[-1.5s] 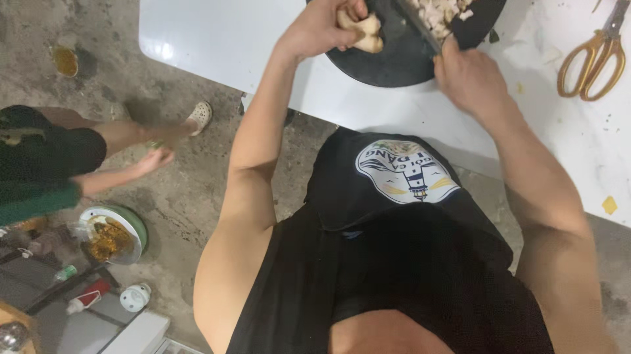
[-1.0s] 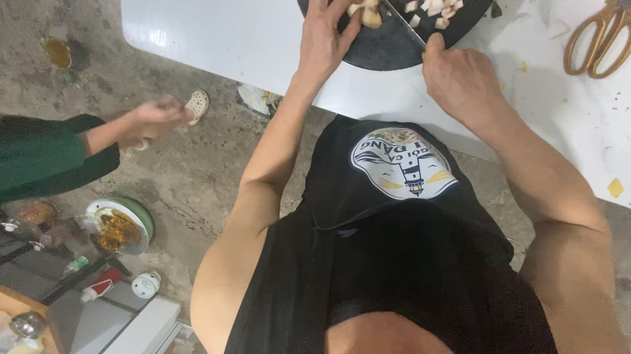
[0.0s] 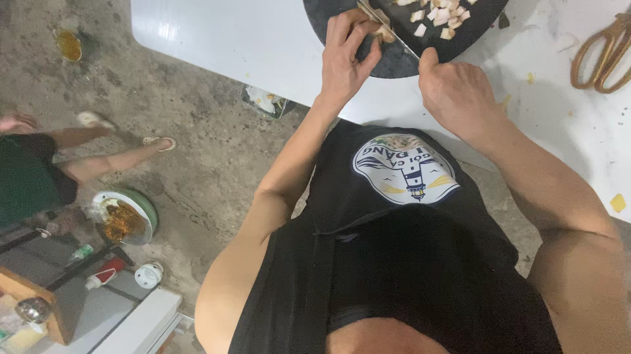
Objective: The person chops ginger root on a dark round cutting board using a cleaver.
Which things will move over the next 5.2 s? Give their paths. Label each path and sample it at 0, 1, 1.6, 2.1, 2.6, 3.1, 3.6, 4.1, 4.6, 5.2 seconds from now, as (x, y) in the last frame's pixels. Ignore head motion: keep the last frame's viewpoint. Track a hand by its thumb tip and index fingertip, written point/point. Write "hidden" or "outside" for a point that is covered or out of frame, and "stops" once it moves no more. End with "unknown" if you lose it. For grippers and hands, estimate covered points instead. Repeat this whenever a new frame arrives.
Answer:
cleaver with wooden handle: (402, 42) (400, 51) (390, 32) (432, 36) (421, 44) (433, 39) (417, 41) (406, 33) (409, 37) (388, 21)
pale ginger chunk: (379, 27) (381, 26) (386, 24) (389, 24) (376, 21) (364, 18) (367, 21) (369, 21) (364, 20) (361, 22)
left hand: (377, 41)/(377, 26) (374, 38)/(370, 28) (375, 35)/(371, 28) (367, 35)/(382, 9) (361, 22)/(365, 5) (350, 6)/(340, 10) (370, 26)/(366, 8) (372, 26)/(368, 12) (368, 27)/(362, 10) (365, 24)/(362, 7)
right hand: (432, 75)/(437, 76) (427, 87)/(430, 86) (407, 64)/(414, 56) (435, 55)/(452, 52) (424, 56)/(424, 71) (434, 58)/(438, 67) (438, 73)/(447, 77) (426, 64)/(430, 49) (434, 72)/(438, 69) (410, 47)/(410, 35)

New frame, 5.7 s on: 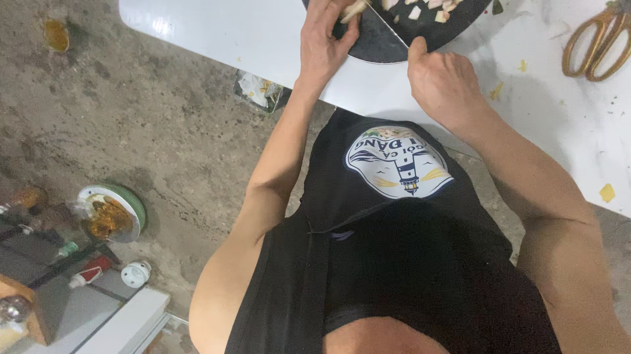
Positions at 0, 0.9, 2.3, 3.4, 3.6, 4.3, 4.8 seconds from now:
cleaver with wooden handle: (392, 29) (378, 3) outside outside outside outside (387, 20)
pale ginger chunk: (353, 10) (358, 5) (354, 1) (355, 5) (355, 3) outside (350, 2)
left hand: (353, 17)/outside (362, 18)/outside (360, 18)/outside (359, 23)/outside (358, 22)/outside (365, 13)/outside (351, 13)/outside
right hand: (423, 66)/(426, 59) (408, 48)/(428, 49) (401, 25)/(422, 17) (399, 31)/(419, 24) (399, 30)/(419, 22) (412, 25)/(426, 21) (408, 53)/(421, 53)

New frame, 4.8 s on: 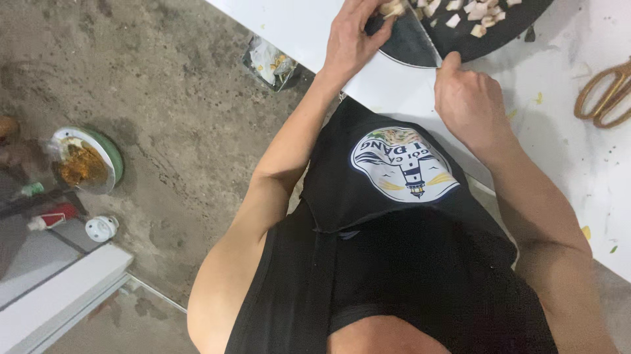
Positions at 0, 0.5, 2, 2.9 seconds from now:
cleaver with wooden handle: (426, 37) (412, 27) (416, 43) (406, 20)
pale ginger chunk: (392, 9) (393, 17) (391, 21) (389, 16)
left hand: (390, 21)/outside (386, 22)/(386, 3) (383, 23)/(382, 11) (387, 29)/(386, 9)
right hand: (439, 75)/(452, 79) (425, 61)/(435, 47) (431, 76)/(444, 74) (416, 45)/(425, 25)

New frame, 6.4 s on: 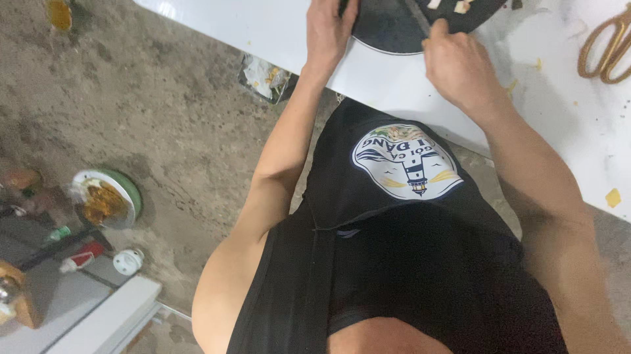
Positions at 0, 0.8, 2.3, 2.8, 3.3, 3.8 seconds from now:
cleaver with wooden handle: (419, 17) (399, 15) (387, 13) outside (424, 24) (413, 11)
long pale ginger piece: hidden hidden hidden outside (385, 2) (377, 5)
right hand: (425, 45)/(441, 47) (413, 40)/(422, 29) (410, 58)/(427, 59) (450, 30)/(472, 28) (444, 66)/(455, 57) (433, 42)/(438, 34)

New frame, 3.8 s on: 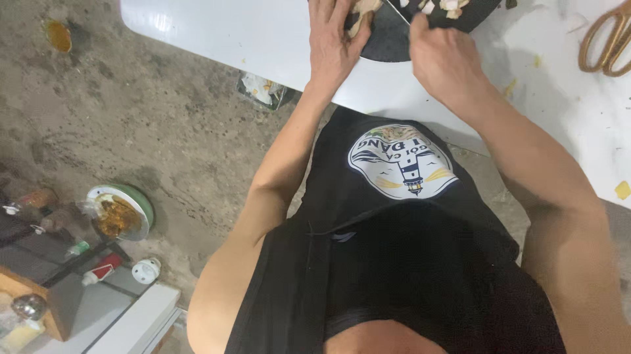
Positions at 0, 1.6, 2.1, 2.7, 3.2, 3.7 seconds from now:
cleaver with wooden handle: (400, 15) (430, 38) (438, 39) (422, 12) (409, 18) (420, 13)
long pale ginger piece: (363, 13) (364, 19) (368, 22) (366, 29) (363, 33) (359, 34)
left hand: (367, 15)/outside (366, 11)/(357, 0) (367, 16)/outside (373, 3)/outside (368, 2)/outside (365, 5)/(354, 2)
right hand: (423, 44)/(427, 36) (444, 81)/(461, 81) (451, 81)/(467, 83) (428, 39)/(444, 37) (435, 58)/(438, 51) (431, 40)/(442, 37)

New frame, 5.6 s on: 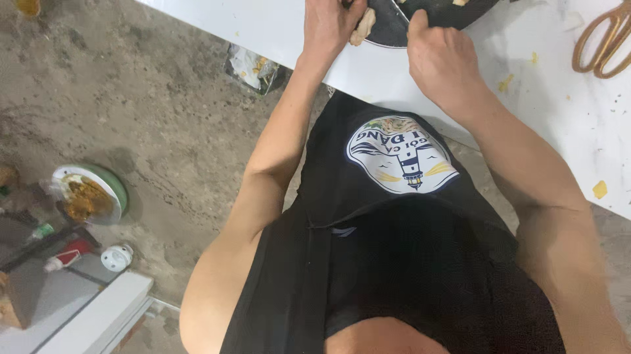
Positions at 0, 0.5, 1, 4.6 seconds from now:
right hand: (417, 40)/(423, 37) (423, 38)/(433, 26) (417, 23)/(428, 13) (407, 41)/(414, 23)

